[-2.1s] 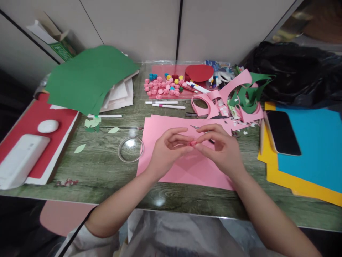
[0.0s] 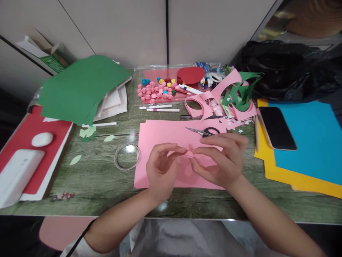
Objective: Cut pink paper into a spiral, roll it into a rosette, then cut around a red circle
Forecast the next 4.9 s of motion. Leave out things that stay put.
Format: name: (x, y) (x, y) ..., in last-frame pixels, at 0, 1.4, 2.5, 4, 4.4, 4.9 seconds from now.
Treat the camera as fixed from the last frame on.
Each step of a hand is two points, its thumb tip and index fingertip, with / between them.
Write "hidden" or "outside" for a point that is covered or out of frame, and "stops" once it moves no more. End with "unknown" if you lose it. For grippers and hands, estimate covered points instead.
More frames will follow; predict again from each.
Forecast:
left hand: (181, 158)/(176, 149) (182, 152)/(181, 145) stops

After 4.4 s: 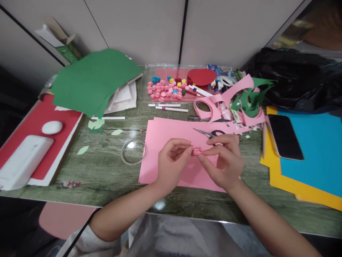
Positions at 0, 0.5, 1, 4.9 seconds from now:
pink paper rosette: (197, 151) (198, 151) (194, 146) (190, 143)
left hand: (192, 148)/(189, 145) (193, 151)/(191, 146) (194, 148)/(190, 139) (191, 146)/(189, 137)

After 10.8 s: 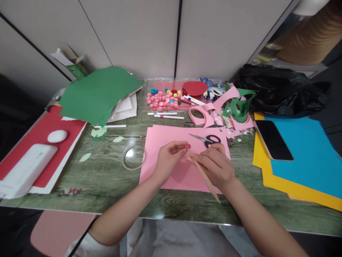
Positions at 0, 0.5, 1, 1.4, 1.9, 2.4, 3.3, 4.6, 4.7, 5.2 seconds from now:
pointed wooden stick: (204, 176) (205, 175) (205, 175) (206, 175) (206, 175) (208, 174) (209, 177) (200, 159) (199, 157) (204, 154)
left hand: (188, 150)/(188, 144) (187, 149)/(186, 140) (184, 146)/(182, 139) (185, 146)/(182, 140) (185, 146)/(182, 140) (186, 147)/(182, 141) (188, 150)/(184, 142) stops
right hand: (193, 158)/(193, 159) (196, 157)/(190, 154) (197, 157)/(189, 157) (198, 159)/(191, 156) (196, 158)/(192, 155) (195, 158)/(193, 155) (192, 159)/(200, 164) (188, 149)/(189, 149) (187, 148)/(189, 147) (188, 148)/(192, 144)

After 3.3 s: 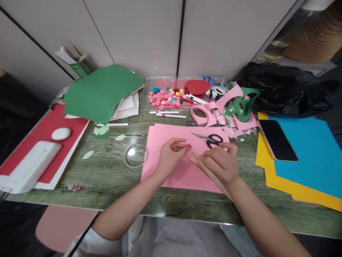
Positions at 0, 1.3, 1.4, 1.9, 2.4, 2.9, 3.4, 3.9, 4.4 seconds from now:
pointed wooden stick: (211, 176) (202, 158) (201, 156) (206, 153) (206, 156) (206, 156) (203, 157) (209, 151) (207, 152)
right hand: (194, 158)/(202, 163) (190, 148)/(191, 148) (189, 147)/(191, 146) (190, 147)/(194, 143) (192, 147)/(195, 144) (191, 148)/(194, 147) (190, 147)/(193, 146) (194, 145)/(196, 143) (190, 146)/(196, 144)

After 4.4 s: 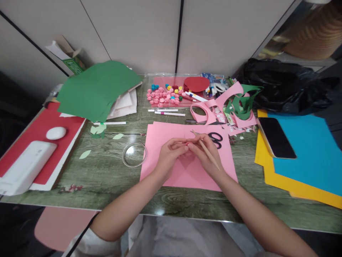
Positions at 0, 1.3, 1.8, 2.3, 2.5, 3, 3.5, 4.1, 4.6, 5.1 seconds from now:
pointed wooden stick: (207, 151) (210, 149) (212, 149) (214, 147) (214, 148) (216, 148) (216, 147) (212, 148) stops

